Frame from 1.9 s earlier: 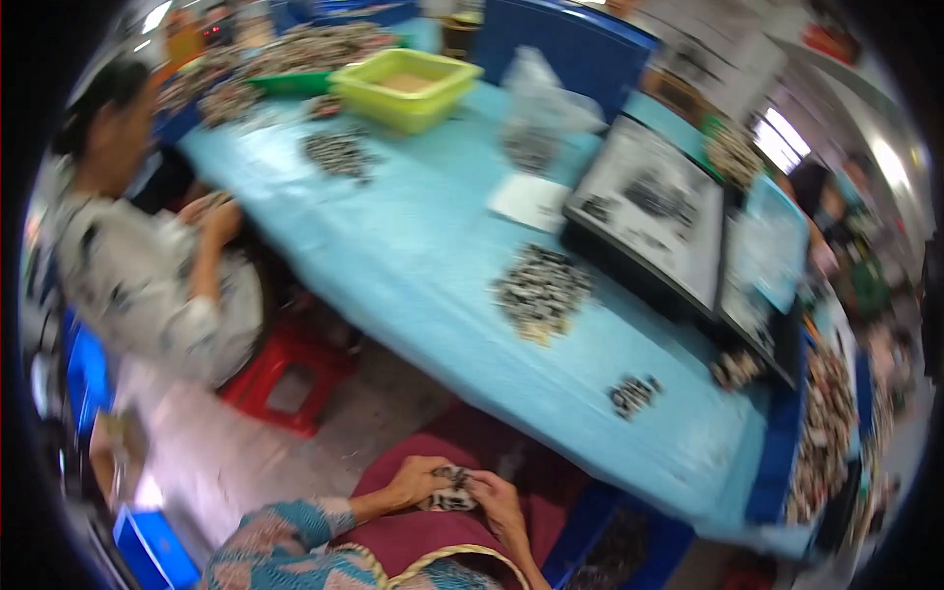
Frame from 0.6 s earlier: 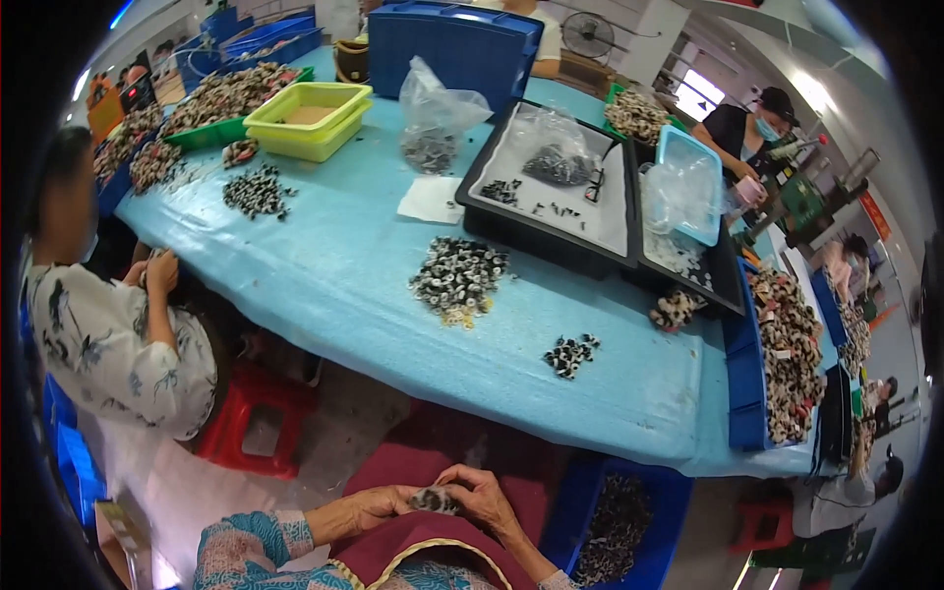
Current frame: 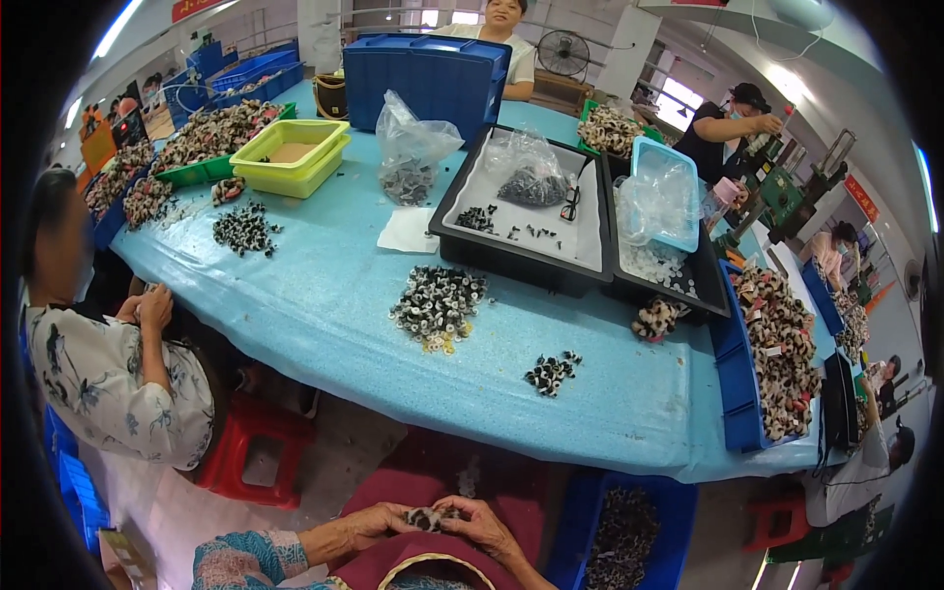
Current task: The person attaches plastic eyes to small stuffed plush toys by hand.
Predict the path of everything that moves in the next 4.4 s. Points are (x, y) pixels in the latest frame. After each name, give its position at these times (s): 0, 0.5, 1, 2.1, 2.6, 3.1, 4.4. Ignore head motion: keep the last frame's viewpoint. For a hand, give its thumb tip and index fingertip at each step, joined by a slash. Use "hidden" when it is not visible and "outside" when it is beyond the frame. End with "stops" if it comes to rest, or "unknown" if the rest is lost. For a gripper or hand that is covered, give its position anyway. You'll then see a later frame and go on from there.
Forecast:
leopard-print plush toy: (426, 519) (437, 521) (437, 521) (631, 570) hidden hidden hidden
leopard-print plush toy with tag: (658, 317) (658, 317) (658, 317) (658, 317) (661, 313) (631, 421) (519, 530)
left hand: (417, 528)/(433, 519) (418, 533)/(433, 524) (436, 519)/(449, 499) (472, 521)/(475, 519) (457, 502)/(459, 501) (480, 504)/(484, 497) (513, 523)/(507, 518)
right hand: (440, 523)/(434, 512) (451, 514)/(449, 518) (452, 518)/(444, 516) (621, 583)/(618, 582) (644, 316)/(673, 309) (635, 422)/(642, 406) (527, 525)/(511, 511)

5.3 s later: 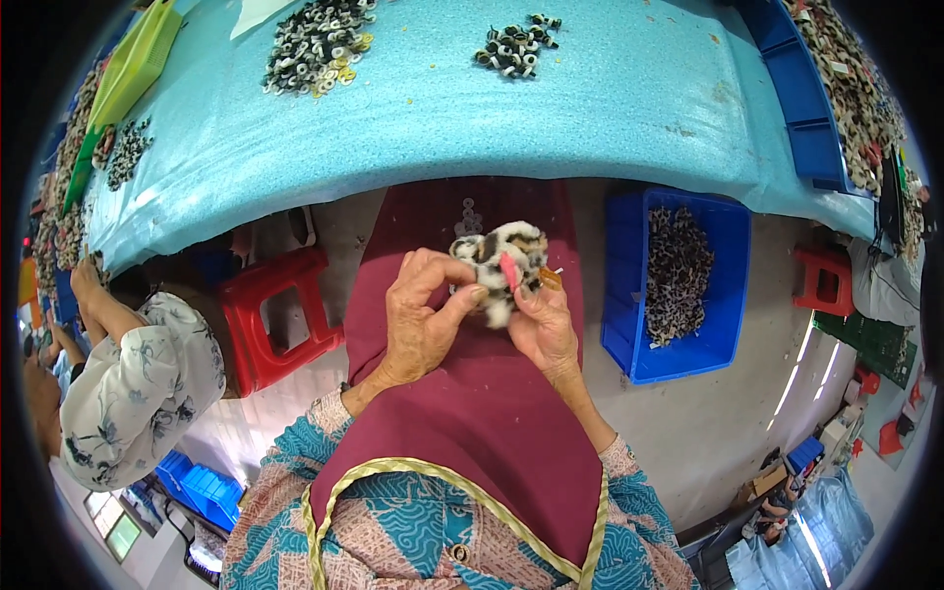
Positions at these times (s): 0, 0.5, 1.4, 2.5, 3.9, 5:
leopard-print plush toy with tag: (501, 265) (490, 282) (491, 293) (465, 306) (462, 305) (432, 295)
left hand: (475, 285)/(465, 279) (466, 290)/(458, 287) (487, 317)/(475, 321) (458, 287)/(473, 285) (446, 276)/(469, 275) (425, 275)/(441, 264)
right hand: (517, 289)/(510, 249) (481, 302)/(481, 271) (484, 296)/(494, 276) (511, 282)/(506, 261) (487, 274)/(488, 277) (574, 41)/(559, 26)

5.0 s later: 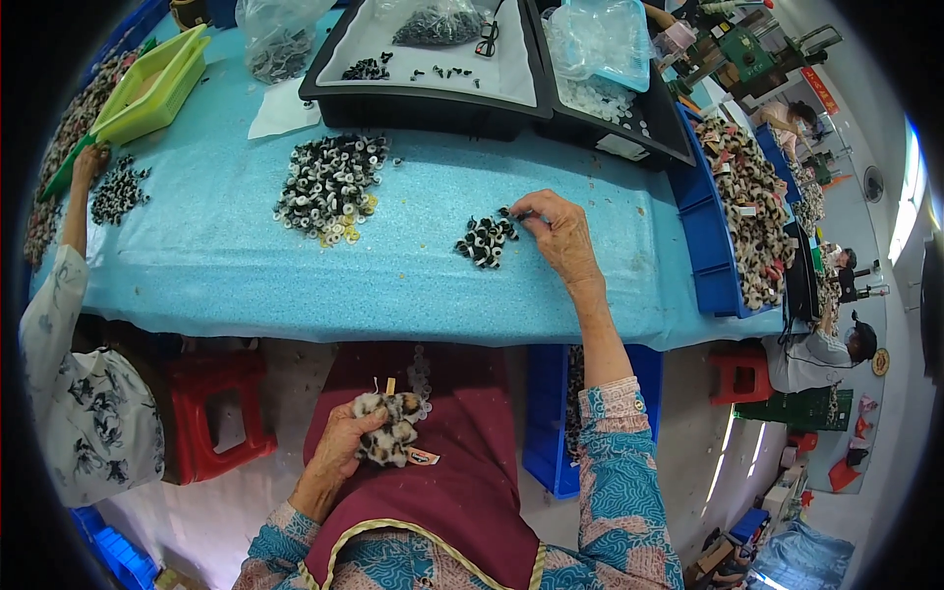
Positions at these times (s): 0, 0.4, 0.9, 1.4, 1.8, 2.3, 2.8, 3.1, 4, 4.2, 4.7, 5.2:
leopard-print plush toy with tag: (386, 428) (389, 429) (402, 441) (401, 455) (401, 457) (409, 461) (417, 484) (403, 506) (417, 501) stops
black plastic toy eye: (518, 217) (534, 221) (460, 425) (416, 449) (419, 445) hidden hidden hidden hidden hidden hidden hidden
translucent plastic washer: hidden hidden hidden hidden hidden hidden hidden hidden (437, 399) (418, 440) (409, 476) (409, 476)
left hand: (384, 412)/(397, 403) (382, 414)/(392, 402) (383, 412)/(404, 415) (398, 431)/(410, 429) (407, 442)/(413, 434) (419, 469)/(415, 447) (406, 488)/(406, 478) (391, 497)/(395, 489) (402, 503)/(408, 497) (403, 505)/(406, 497) stops
right hand: (526, 222)/(517, 207) (542, 226)/(536, 213) (462, 427)/(456, 415) (424, 450)/(416, 438) (424, 445)/(426, 437) (427, 454)/(426, 450) (438, 479)/(425, 469) (433, 511)/(421, 507) (441, 403)/(439, 395) (422, 437)/(419, 428) (418, 478)/(409, 466) (418, 479)/(412, 472)

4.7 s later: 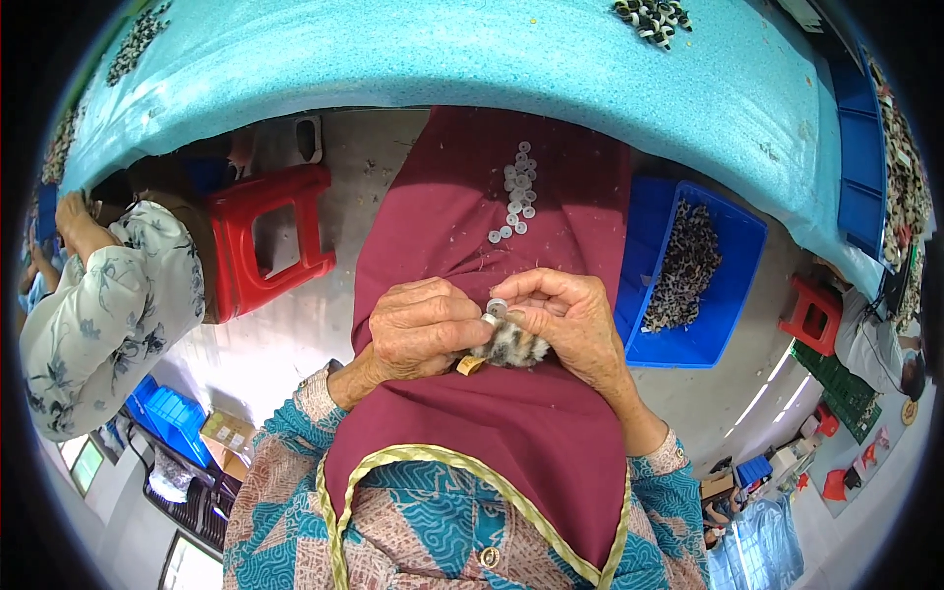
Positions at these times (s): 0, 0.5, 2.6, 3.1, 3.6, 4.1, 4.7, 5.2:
leopard-print plush toy with tag: (504, 341) (507, 337) (454, 269) (451, 268) (457, 268) (463, 275) (469, 280) (455, 258)
black plastic toy eye: hidden hidden hidden hidden hidden hidden (460, 276) (443, 247)
left hand: (475, 342)/(486, 330) (482, 344)/(483, 331) (449, 253)/(441, 239) (440, 253)/(433, 235) (458, 253)/(452, 240) (465, 256)/(464, 240) (467, 285)/(489, 258) (456, 264)/(480, 229)
right hand: (508, 311)/(498, 293) (505, 312)/(499, 301) (450, 254)/(450, 242) (447, 250)/(451, 247) (469, 251)/(465, 244) (484, 264)/(474, 253) (504, 257)/(496, 244) (578, 206)/(577, 200)

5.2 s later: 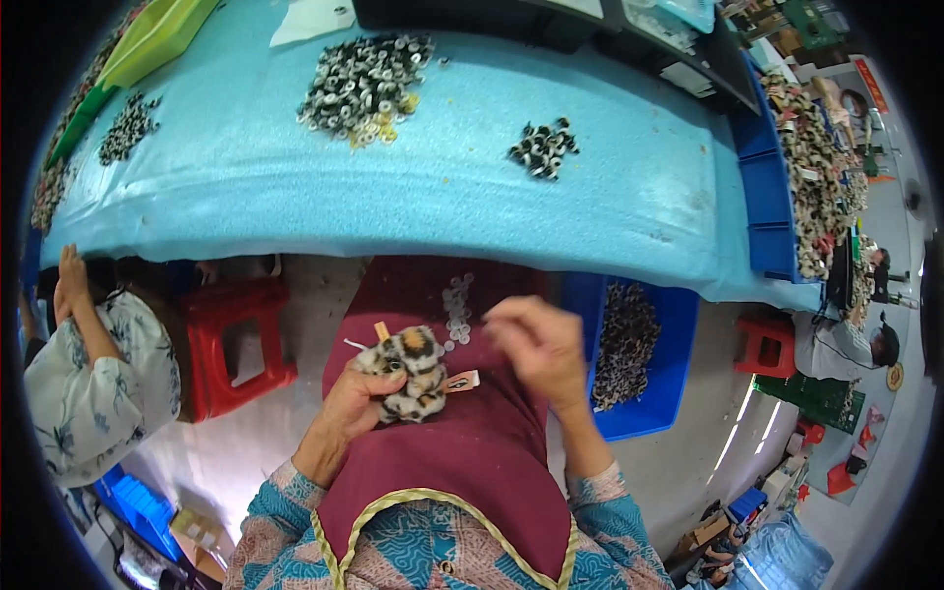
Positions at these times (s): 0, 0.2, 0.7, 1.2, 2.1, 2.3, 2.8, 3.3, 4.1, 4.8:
leopard-print plush toy with tag: (404, 373) (395, 364) (392, 364) (404, 370) (410, 365) (411, 369) (416, 375) (431, 381) (393, 431) (419, 421)
black plastic toy eye: hidden hidden (572, 149) (455, 360) (434, 361) (434, 368) hidden hidden hidden hidden
left hand: (405, 378)/(423, 346) (399, 369)/(410, 336) (396, 361)/(406, 328) (408, 365)/(416, 341) (424, 372)/(417, 349) (427, 376)/(421, 354) (431, 373)/(435, 353) (439, 393)/(446, 375) (418, 447)/(389, 421) (420, 417)/(422, 404)
right hand: (499, 322)/(497, 317) (614, 194)/(613, 185) (576, 160)/(579, 144) (458, 371)/(455, 350) (439, 371)/(439, 353) (440, 375)/(439, 361) (436, 379)/(442, 367) (445, 362)/(436, 344) (415, 433)/(430, 428) (440, 412)/(444, 402)

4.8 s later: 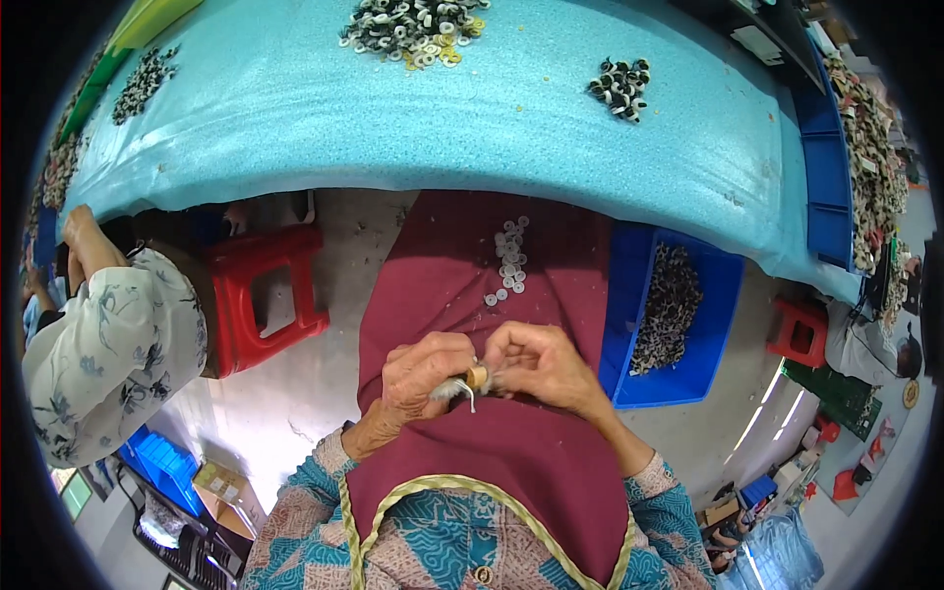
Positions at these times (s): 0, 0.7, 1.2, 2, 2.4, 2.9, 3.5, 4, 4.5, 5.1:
leopard-print plush toy with tag: (466, 381) (461, 384) (464, 376) (435, 323) (441, 316) (443, 325) (475, 354) (470, 344) (466, 342) (481, 351)
translucent plastic washer: hidden (496, 298) (472, 345) hidden hidden hidden hidden hidden hidden hidden
left hand: (467, 376)/(471, 362) (470, 390)/(467, 370) (459, 373)/(463, 358) (428, 313)/(433, 291) (437, 305)/(431, 289) (449, 318)/(447, 295) (466, 367)/(480, 342) (444, 329)/(477, 319) (441, 319)/(477, 319) (463, 326)/(491, 336)
right hand: (489, 371)/(493, 359) (510, 301)/(511, 285) (485, 349)/(475, 337) (446, 322)/(452, 312) (439, 307)/(452, 309) (467, 311)/(465, 299) (497, 309)/(487, 310) (495, 318)/(484, 311) (497, 306)/(492, 295) (489, 324)/(477, 311)

